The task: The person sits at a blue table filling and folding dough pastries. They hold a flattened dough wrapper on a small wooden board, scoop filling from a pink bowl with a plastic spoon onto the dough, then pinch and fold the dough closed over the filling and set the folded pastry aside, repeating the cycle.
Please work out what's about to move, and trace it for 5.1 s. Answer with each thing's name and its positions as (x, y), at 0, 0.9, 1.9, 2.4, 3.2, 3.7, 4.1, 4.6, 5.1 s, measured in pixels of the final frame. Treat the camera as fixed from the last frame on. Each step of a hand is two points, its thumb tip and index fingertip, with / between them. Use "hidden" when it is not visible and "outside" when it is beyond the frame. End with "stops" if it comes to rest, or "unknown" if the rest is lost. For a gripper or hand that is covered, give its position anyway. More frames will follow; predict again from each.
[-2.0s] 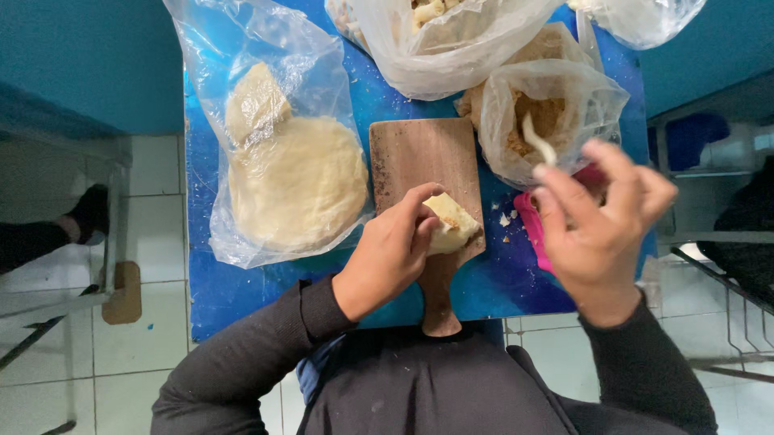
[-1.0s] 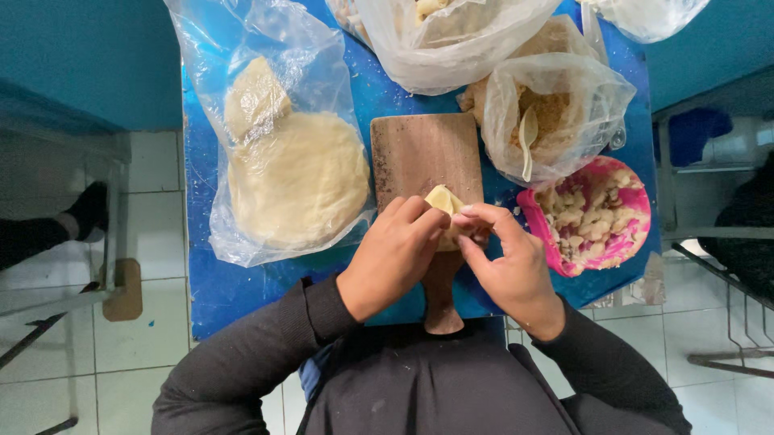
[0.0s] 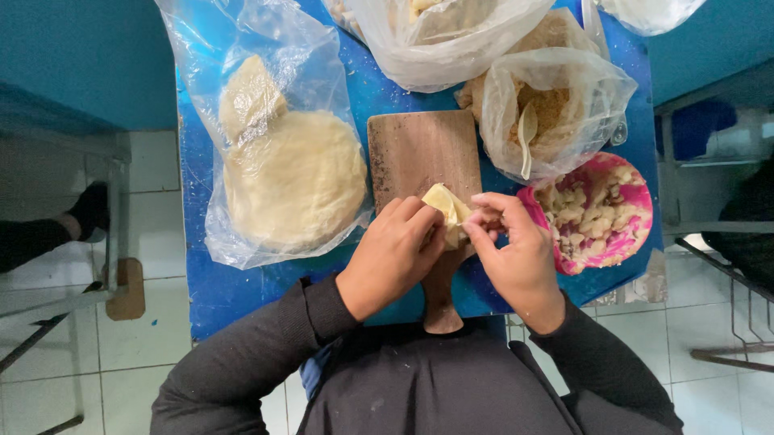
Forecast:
thin pastry wrapper: (446, 211) (444, 210) (447, 214) (447, 215) (442, 208) (440, 203) (440, 202) (439, 205) (438, 197)
left hand: (440, 236)/(437, 225) (430, 232)/(443, 218) (432, 245)/(436, 231) (432, 242)/(430, 233) (434, 231)/(433, 220) (435, 229)/(436, 218) (427, 215)/(430, 210) (428, 221)/(429, 212) (428, 215)/(431, 206)
right hand: (468, 224)/(479, 197) (463, 241)/(459, 223) (462, 245)/(466, 237) (470, 234)/(474, 232) (458, 221)/(457, 214) (456, 226)/(451, 211) (458, 209)/(453, 202) (455, 218)/(453, 211) (455, 213)/(447, 198)

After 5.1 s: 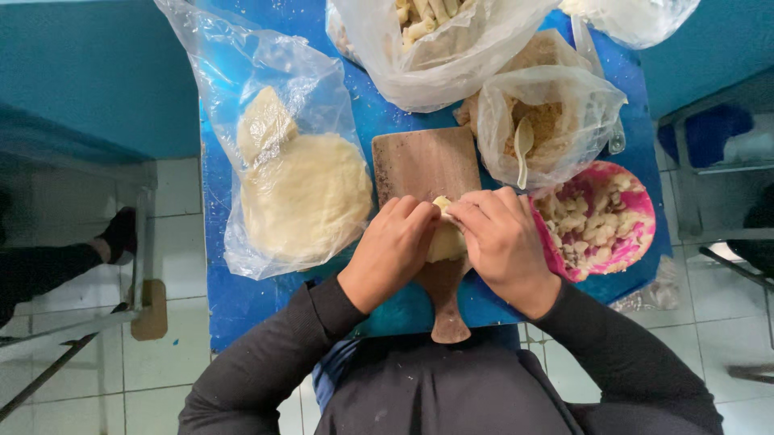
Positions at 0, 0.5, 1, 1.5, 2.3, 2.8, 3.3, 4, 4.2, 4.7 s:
thin pastry wrapper: (443, 209) (442, 203) (464, 175) hidden hidden hidden hidden hidden hidden hidden
left hand: (434, 227)/(436, 218) (436, 216)/(443, 191) (451, 183)/(456, 160) (477, 13)/outside (426, 261)/(436, 242) (432, 259)/(433, 245) (431, 257)/(432, 243) (428, 259)/(431, 238) (429, 259)/(432, 240) (433, 244)/(429, 228)
right hand: (460, 224)/(451, 210) (460, 218)/(446, 196) (615, 194)/(585, 173) (577, 196)/(559, 193) (488, 225)/(446, 200) (481, 225)/(439, 203) (484, 214)/(450, 184) (480, 222)/(443, 195) (494, 225)/(455, 194) (527, 177)/(517, 151)

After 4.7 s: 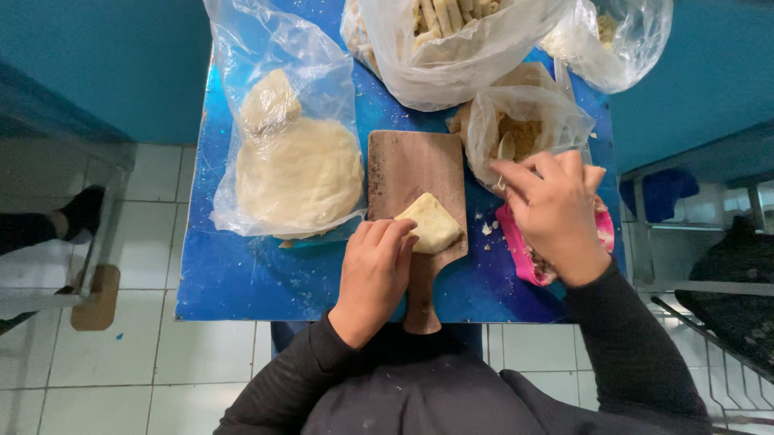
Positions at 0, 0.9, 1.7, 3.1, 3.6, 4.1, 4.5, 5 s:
small cream plastic spoon: (504, 156) (547, 141) (554, 165) (513, 157) stops
left hand: (412, 242)/(411, 225) (400, 235)/(397, 231) (401, 234)/(395, 216) (402, 238)/(393, 207) (413, 239)/(407, 207) (422, 239)/(422, 204) (432, 256)/(433, 233) (420, 263)/(425, 236)
right hand: (505, 190)/(498, 165) (574, 127)/(565, 131) (596, 161)/(584, 159) (494, 207)/(499, 195) (453, 234)/(461, 232) (453, 231)/(451, 213) (441, 237)/(441, 217) (442, 243)/(439, 232)

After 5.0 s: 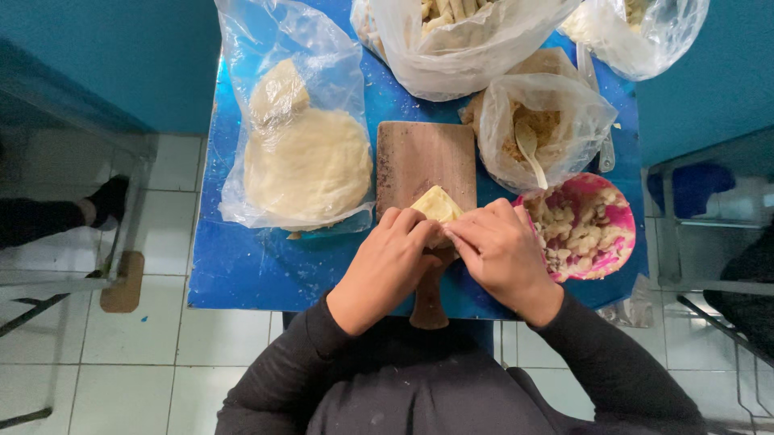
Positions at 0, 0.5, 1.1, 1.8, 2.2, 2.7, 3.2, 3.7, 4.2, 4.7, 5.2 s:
left hand: (429, 257)/(436, 230) (427, 243)/(432, 230) (431, 259)/(433, 238) (431, 254)/(436, 228) (423, 258)/(436, 235) (423, 242)/(430, 235) (428, 237)/(429, 232) (423, 244)/(432, 225) (424, 239)/(430, 227) (425, 230)/(427, 222) (431, 232)/(428, 225)
right hand: (453, 237)/(449, 226) (468, 240)/(473, 231) (451, 237)/(461, 231) (454, 234)/(458, 230) (467, 229)/(471, 226) (457, 242)/(447, 218) (451, 231)/(447, 220) (453, 227)/(447, 215) (454, 228)/(445, 213) (460, 256)/(444, 240) (447, 222)/(449, 214)

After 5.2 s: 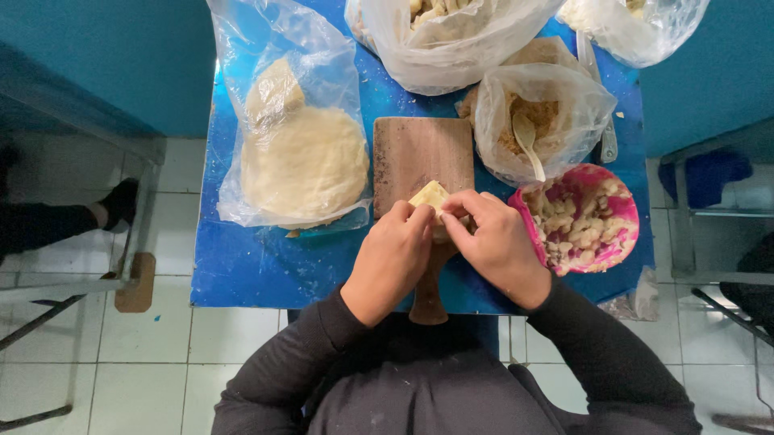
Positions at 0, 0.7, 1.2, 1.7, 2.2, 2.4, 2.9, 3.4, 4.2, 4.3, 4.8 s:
thin pastry wrapper: (433, 204) (434, 203) (434, 196) (435, 190) (432, 193) (430, 195) (429, 189) (437, 177) hidden hidden hidden
thin pastry wrapper: hidden hidden (432, 222) (432, 222) (432, 222) (432, 222) (432, 222) (432, 222) (432, 222) (432, 222) (447, 216)
left hand: (431, 228)/(428, 220) (424, 227)/(425, 219) (414, 224)/(428, 207) (415, 220)/(425, 198) (410, 218)/(419, 203) (416, 214)/(424, 196) (423, 202)/(428, 176) (431, 197)/(435, 171) (453, 44)/(468, 18) (447, 113)/(448, 104) (412, 213)/(408, 208)
right hand: (447, 217)/(449, 209) (444, 219)/(439, 213) (447, 213)/(436, 200) (442, 200)/(443, 195) (442, 205)/(435, 192) (443, 206)/(436, 195) (447, 203)/(435, 184) (454, 182)/(453, 161) (533, 264)/(542, 257) (536, 266)/(543, 260) (529, 273)/(534, 272)

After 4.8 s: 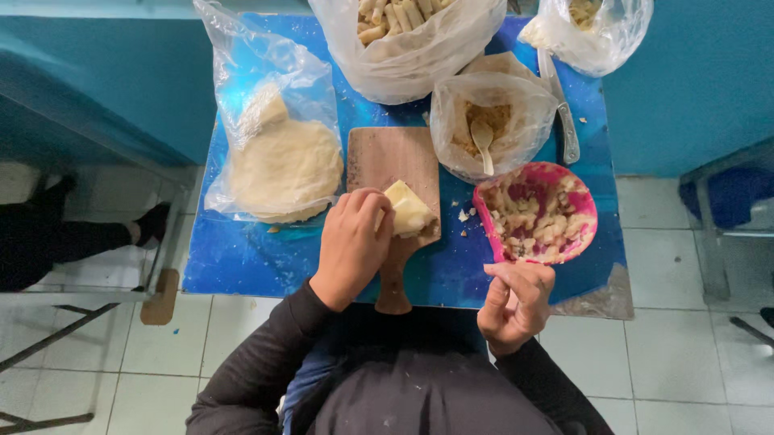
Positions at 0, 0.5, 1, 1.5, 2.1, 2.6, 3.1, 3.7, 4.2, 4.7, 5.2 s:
small cream plastic spoon: (484, 143) (484, 143) (484, 143) (484, 143) (484, 143) (484, 143) (484, 143) (484, 143) (484, 143) (488, 135) (508, 126)
thin pastry wrapper: (405, 209) (396, 272) (390, 201) (401, 199) (402, 199) (400, 198) (390, 196) stops
left hand: (389, 216)/(384, 211) (399, 268)/(398, 233) (396, 223)/(395, 183) (396, 220)/(397, 187) (400, 222)/(397, 188) (396, 221)/(396, 189) stops
right hand: (499, 271)/(500, 268) (417, 266)/(426, 226) (414, 203)/(414, 175) (569, 224)/(543, 205) (575, 263)/(545, 245) (574, 256)/(553, 247) (462, 235)/(425, 201) (460, 236)/(423, 201) (464, 251)/(428, 221) (510, 171)/(510, 154) (538, 130)/(538, 123)

